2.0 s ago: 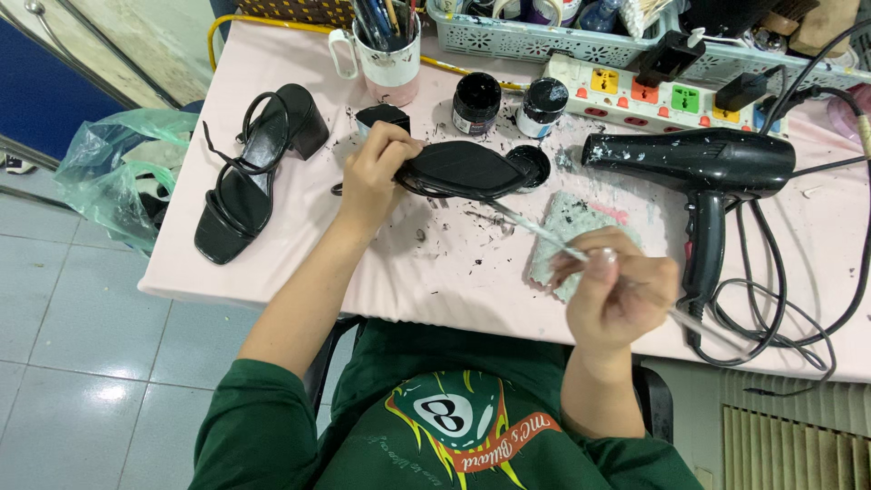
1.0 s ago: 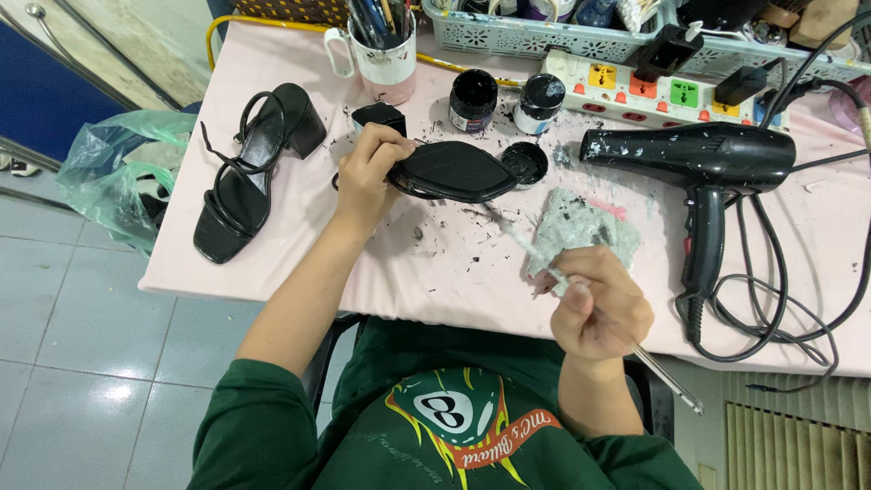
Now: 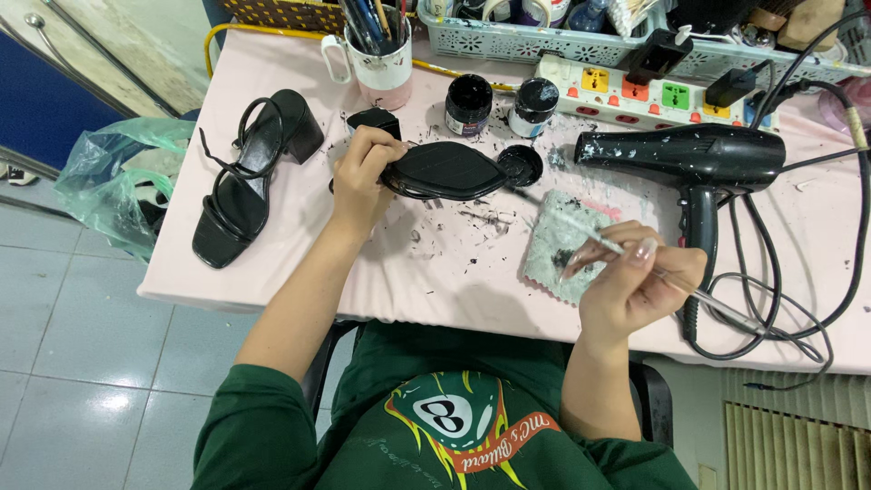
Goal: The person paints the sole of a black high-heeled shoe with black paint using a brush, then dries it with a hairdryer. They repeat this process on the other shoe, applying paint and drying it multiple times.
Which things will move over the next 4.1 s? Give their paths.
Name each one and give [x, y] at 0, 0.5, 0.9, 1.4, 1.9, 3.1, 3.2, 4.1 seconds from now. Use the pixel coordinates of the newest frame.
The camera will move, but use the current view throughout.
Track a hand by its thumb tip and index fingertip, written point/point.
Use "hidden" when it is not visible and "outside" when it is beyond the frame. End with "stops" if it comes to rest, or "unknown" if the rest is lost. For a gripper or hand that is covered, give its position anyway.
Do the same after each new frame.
black strappy sandal with pale patterned heel: [419, 165] [418, 164] [381, 161] [402, 167] [414, 166] [415, 165] [418, 163] [451, 192]
thin silver-handled paintbrush: [637, 259] [619, 228] [574, 191] [539, 240] stops
black paint-spattered hairdryer: [694, 162] [694, 162] [694, 162] [694, 162] [702, 160] [801, 176] [806, 173] [794, 181]
left hand: [398, 160]/[395, 154] [398, 157]/[391, 153] [394, 151]/[361, 144] [397, 158]/[374, 150] [408, 180]/[403, 165] [412, 179]/[396, 161] [413, 182]/[396, 161] [464, 199]/[459, 183]
right hand: [638, 243]/[644, 251] [639, 215]/[636, 222] [588, 205]/[593, 202] [606, 228]/[603, 209] [689, 215]/[713, 211] [730, 242]/[784, 227] [731, 242]/[792, 218] [704, 229]/[766, 225]

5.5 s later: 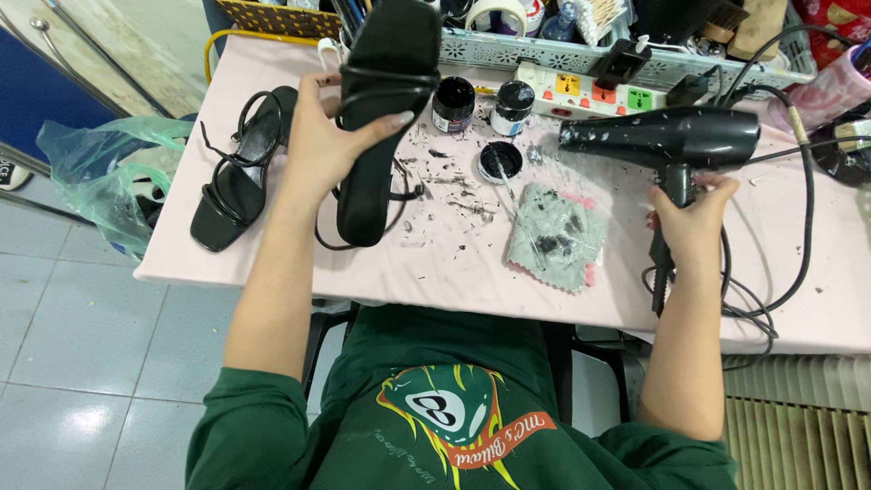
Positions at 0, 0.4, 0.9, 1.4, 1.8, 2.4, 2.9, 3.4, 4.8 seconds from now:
black strappy sandal with pale patterned heel: [381, 122] [361, 133] [379, 156] [414, 136] [458, 134] [465, 137] [419, 145] [418, 168] [408, 161]
left hand: [397, 124]/[343, 80] [357, 84]/[367, 93] [354, 108]/[381, 135] [362, 131]/[400, 138] [431, 233]/[415, 191] [361, 175]/[367, 162] [383, 53]/[369, 31] [426, 101]/[451, 79] [412, 181]/[397, 140]
right hand: [655, 191]/[700, 181] [632, 176]/[671, 155] [426, 257]/[433, 163] [432, 224]/[447, 155] [489, 169]/[495, 151] [496, 184]/[500, 155] [445, 235]/[463, 172] [445, 236]/[453, 180] [483, 167]/[451, 160]

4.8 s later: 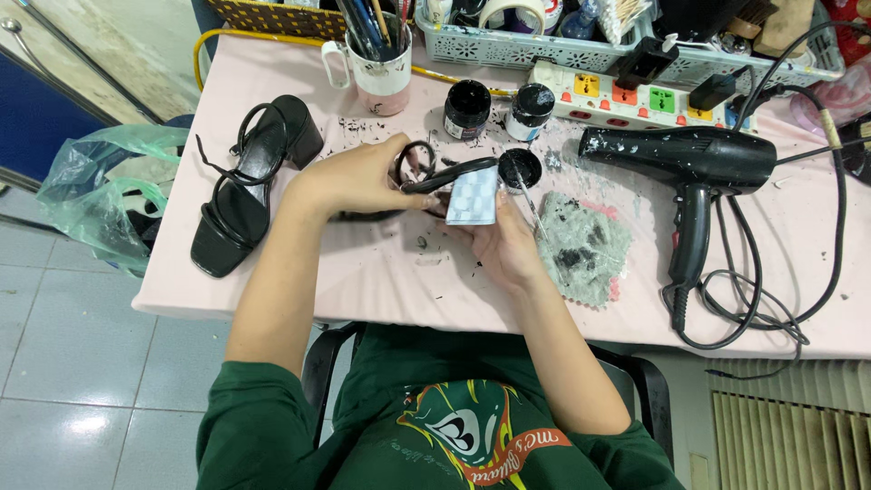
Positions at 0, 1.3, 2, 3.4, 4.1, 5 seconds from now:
black strappy sandal with pale patterned heel: [422, 186] [410, 167] [411, 166] [404, 168] stops
thin silver-handled paintbrush: [536, 218] [609, 175] [585, 176] [510, 228] [512, 212] [549, 194]
left hand: [428, 212]/[409, 163] [428, 174]/[403, 137] [421, 179]/[402, 129] [417, 176]/[394, 113] stops
right hand: [503, 191]/[467, 182] [614, 182]/[595, 164] [566, 181]/[569, 179] [493, 216]/[497, 218] [504, 204]/[517, 205] [530, 185]/[536, 190]

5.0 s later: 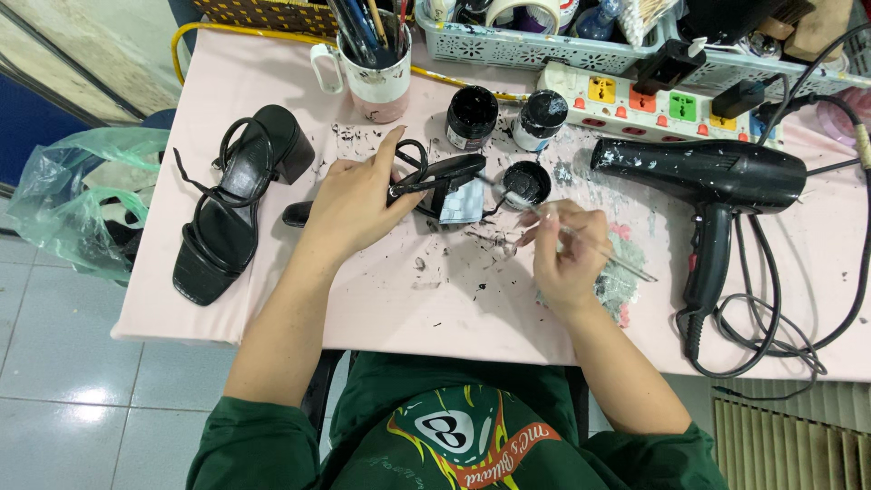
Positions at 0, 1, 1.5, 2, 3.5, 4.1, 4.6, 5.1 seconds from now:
thin silver-handled paintbrush: [566, 229] [529, 259] [538, 256] [518, 266] [537, 258] [506, 278] [501, 277] [517, 276]
right hand: [545, 213]/[551, 219] [519, 240]/[520, 245] [520, 241]/[526, 241] [509, 255]/[507, 249] [521, 237]/[529, 244] [500, 263]/[498, 260] [489, 266]/[495, 263] [492, 255]/[506, 259]

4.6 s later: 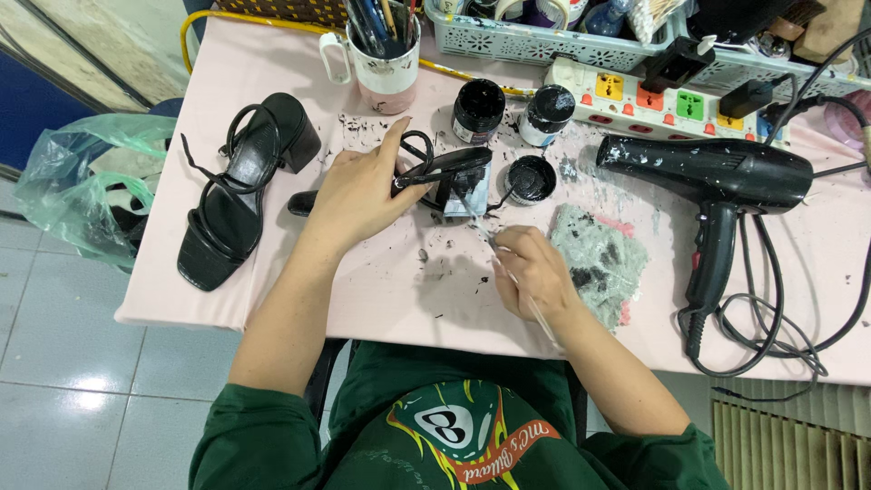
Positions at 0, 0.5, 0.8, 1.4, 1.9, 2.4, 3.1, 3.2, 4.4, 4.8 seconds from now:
thin silver-handled paintbrush: [506, 269] [522, 268] [546, 254] [544, 253] [528, 266] [537, 253] [561, 238] [550, 233] [594, 181] [590, 182]
right hand: [494, 259]/[500, 256] [498, 247]/[511, 251] [527, 231]/[536, 240] [530, 231]/[539, 244] [520, 235]/[528, 253] [524, 225]/[532, 240] [539, 212]/[546, 225] [525, 215]/[538, 223] [579, 169]/[588, 176] [576, 168]/[585, 174]

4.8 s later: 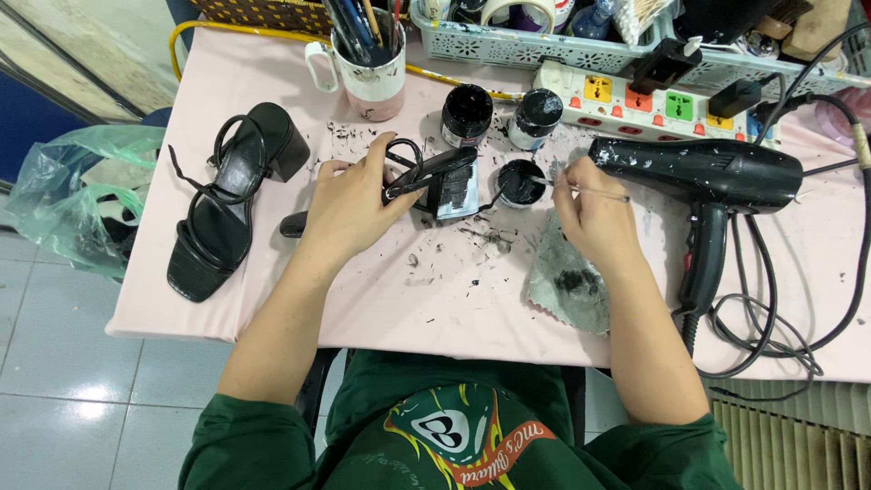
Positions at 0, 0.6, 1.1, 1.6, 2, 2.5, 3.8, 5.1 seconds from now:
thin silver-handled paintbrush: [578, 189] [548, 241] [529, 270] [517, 275] [510, 277] [510, 273] [509, 284] [634, 244]
right hand: [565, 175]/[573, 181] [555, 223]/[559, 239] [502, 236]/[524, 254] [494, 244]/[513, 260] [489, 247]/[509, 265] [491, 243]/[510, 265] [484, 254]/[503, 269] [594, 213]/[599, 219]

